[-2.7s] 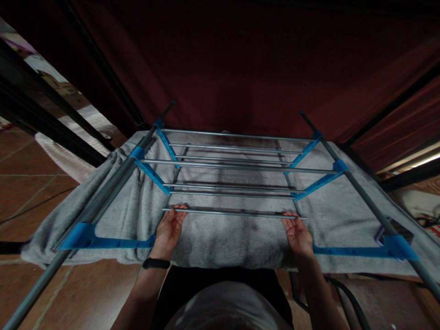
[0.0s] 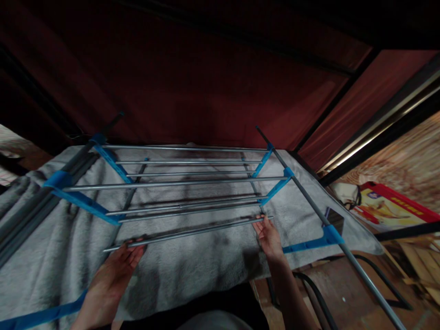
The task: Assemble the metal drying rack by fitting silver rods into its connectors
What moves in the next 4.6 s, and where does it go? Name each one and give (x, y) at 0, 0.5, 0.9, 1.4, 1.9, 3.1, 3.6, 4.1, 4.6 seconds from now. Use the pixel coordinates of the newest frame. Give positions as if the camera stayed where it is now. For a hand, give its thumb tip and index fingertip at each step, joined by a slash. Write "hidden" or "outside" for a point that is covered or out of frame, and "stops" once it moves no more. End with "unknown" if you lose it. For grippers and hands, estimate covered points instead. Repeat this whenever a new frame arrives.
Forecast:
silver metal rod: (205, 230) (206, 226) (204, 224) (204, 219) (205, 216) (201, 211) (201, 212) (199, 214) (197, 221)
right hand: (265, 217)/(265, 219) (269, 211)/(268, 213) (268, 208)/(268, 210) (268, 200)/(268, 200) (266, 191)/(265, 191) (265, 193)/(267, 194) (265, 194)/(267, 195) unknown

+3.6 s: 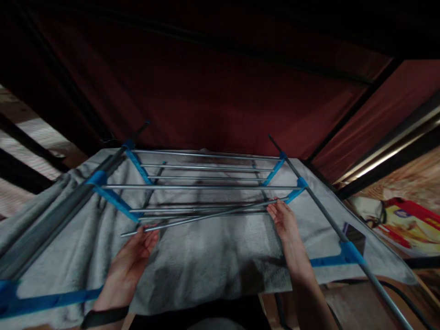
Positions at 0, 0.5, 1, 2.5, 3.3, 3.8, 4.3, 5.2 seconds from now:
silver metal rod: (214, 215) (211, 218) (209, 224) (203, 232) (203, 239) (207, 242) (210, 247) (205, 241)
left hand: (148, 232)/(148, 228) (140, 233)/(141, 230) (135, 230)/(133, 232) (133, 227)/(127, 223) (139, 228)/(130, 221) (138, 228)/(144, 227) (141, 228)/(147, 237) (178, 232)/(177, 230)

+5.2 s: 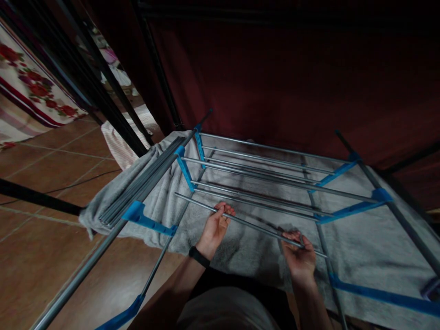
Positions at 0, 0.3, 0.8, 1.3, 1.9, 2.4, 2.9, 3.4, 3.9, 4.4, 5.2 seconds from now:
silver metal rod: (244, 222) (242, 222) (237, 221) (235, 217) (248, 223) (249, 223) (251, 223) (254, 226) (253, 226) (246, 221) (246, 218)
left hand: (224, 207)/(223, 205) (222, 204)/(221, 207) (223, 201)/(221, 206) (224, 200)/(222, 206) (220, 202)/(216, 202) (217, 206)/(210, 200) (218, 208)/(211, 200) (219, 211)/(213, 207) (206, 203)/(209, 206) (198, 205)/(198, 204) (191, 203)/(192, 200)
right hand: (301, 237)/(302, 237) (298, 235)/(299, 241) (287, 238)/(292, 246) (287, 238)/(293, 246) (301, 244)/(308, 250) (301, 239)/(304, 240) (312, 245)/(309, 237) (308, 245)/(312, 247) (309, 242)/(310, 243) (302, 235)/(303, 232) (309, 235)/(307, 234)

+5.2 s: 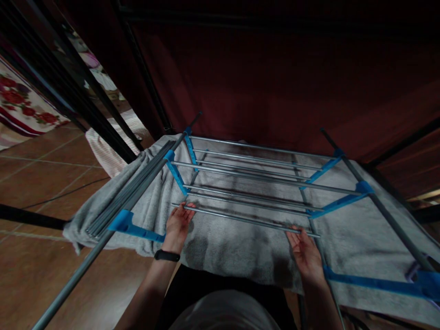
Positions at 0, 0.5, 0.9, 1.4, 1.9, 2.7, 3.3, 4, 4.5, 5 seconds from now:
silver metal rod: (241, 219) (242, 220) (243, 220) (247, 216) (245, 205) (251, 200) (248, 197) (248, 190) (243, 192) (245, 192)
left hand: (184, 207)/(185, 205) (183, 205)/(184, 204) (181, 204)/(183, 202) (182, 199)/(184, 197) (177, 200)/(180, 197) (182, 199)/(184, 196) (181, 192)/(183, 191) (180, 178)/(184, 177) (185, 177)/(186, 180) (187, 178)/(187, 179)
right hand: (302, 231)/(301, 230) (306, 230)/(304, 233) (306, 231)/(306, 232) (315, 228)/(315, 226) (313, 207)/(311, 208) (321, 197)/(318, 199) (321, 197)/(319, 198) (322, 196)/(320, 197) (299, 209)/(297, 205) (265, 207)/(260, 201)

